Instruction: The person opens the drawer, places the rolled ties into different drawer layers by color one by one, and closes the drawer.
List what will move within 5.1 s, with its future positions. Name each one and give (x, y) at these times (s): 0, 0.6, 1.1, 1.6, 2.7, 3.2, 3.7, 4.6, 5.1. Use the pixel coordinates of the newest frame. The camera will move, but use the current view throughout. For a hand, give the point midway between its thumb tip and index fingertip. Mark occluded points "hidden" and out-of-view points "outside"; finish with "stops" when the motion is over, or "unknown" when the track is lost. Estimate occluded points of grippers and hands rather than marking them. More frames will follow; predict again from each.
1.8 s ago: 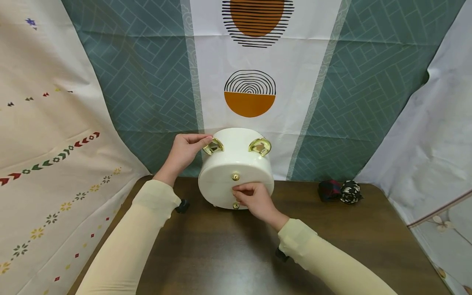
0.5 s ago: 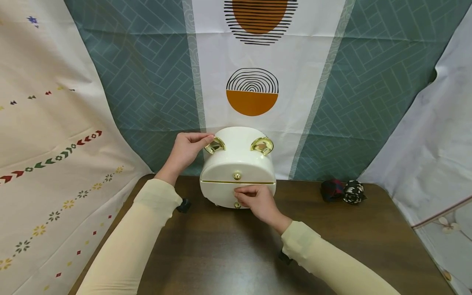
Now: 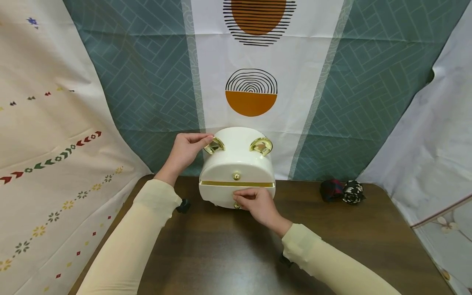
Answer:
wide cream drawer with gold knob: (232, 194) (233, 197) (233, 199) (232, 202) (233, 207) (233, 209) stops
right hand: (232, 197) (232, 201) (232, 205) (231, 208) (232, 215) (231, 217) (230, 221) (237, 212) (313, 141)

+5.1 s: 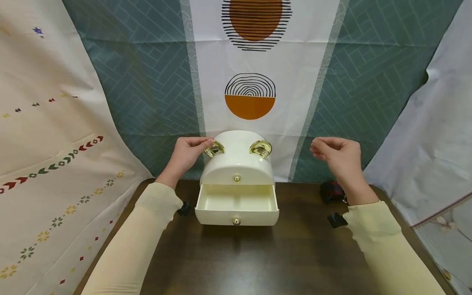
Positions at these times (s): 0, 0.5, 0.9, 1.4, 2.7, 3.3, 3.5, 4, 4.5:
rolled red and navy tie: (331, 192) (331, 192) (331, 192) (327, 190) (321, 191) (319, 194) (320, 195) (318, 199) (305, 188)
right hand: (311, 142) (331, 168) (338, 183) (335, 186) (325, 188) (324, 197) (323, 198) (322, 200) (308, 188)

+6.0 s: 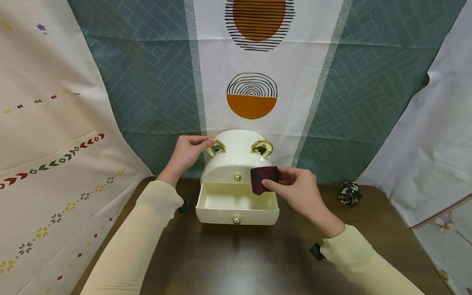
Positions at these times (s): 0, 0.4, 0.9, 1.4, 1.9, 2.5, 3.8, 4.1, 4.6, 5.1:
rolled red and navy tie: (264, 179) (256, 188) (252, 194) (246, 196) (244, 197) stops
right hand: (266, 177) (258, 186) (256, 197) (250, 198) (246, 199) (244, 196) (244, 196) (247, 196) (248, 190) (243, 189)

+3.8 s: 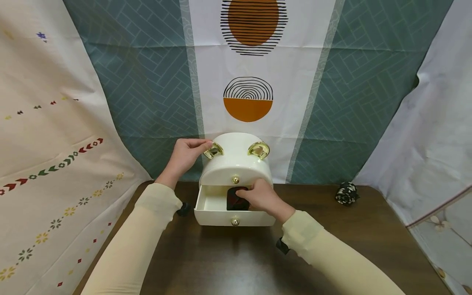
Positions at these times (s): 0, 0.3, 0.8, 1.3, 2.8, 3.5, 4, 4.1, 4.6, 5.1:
right hand: (242, 197) (244, 197) (246, 191) (241, 190) (233, 224) stops

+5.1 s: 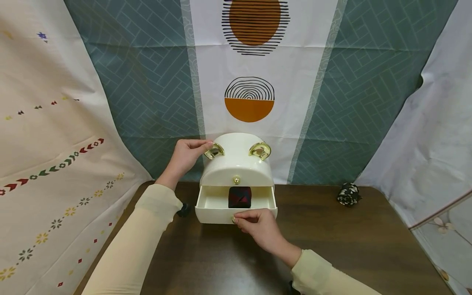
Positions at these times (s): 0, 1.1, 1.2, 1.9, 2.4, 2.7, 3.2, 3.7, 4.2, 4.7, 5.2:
wide cream drawer with gold knob: (233, 213) (233, 206) (233, 205) (233, 201) (233, 200) (233, 198) (233, 197) stops
right hand: (232, 220) (233, 211) (233, 211) (233, 205) (233, 203) (234, 202) (234, 200) (234, 197) (234, 196) (234, 196) (237, 203)

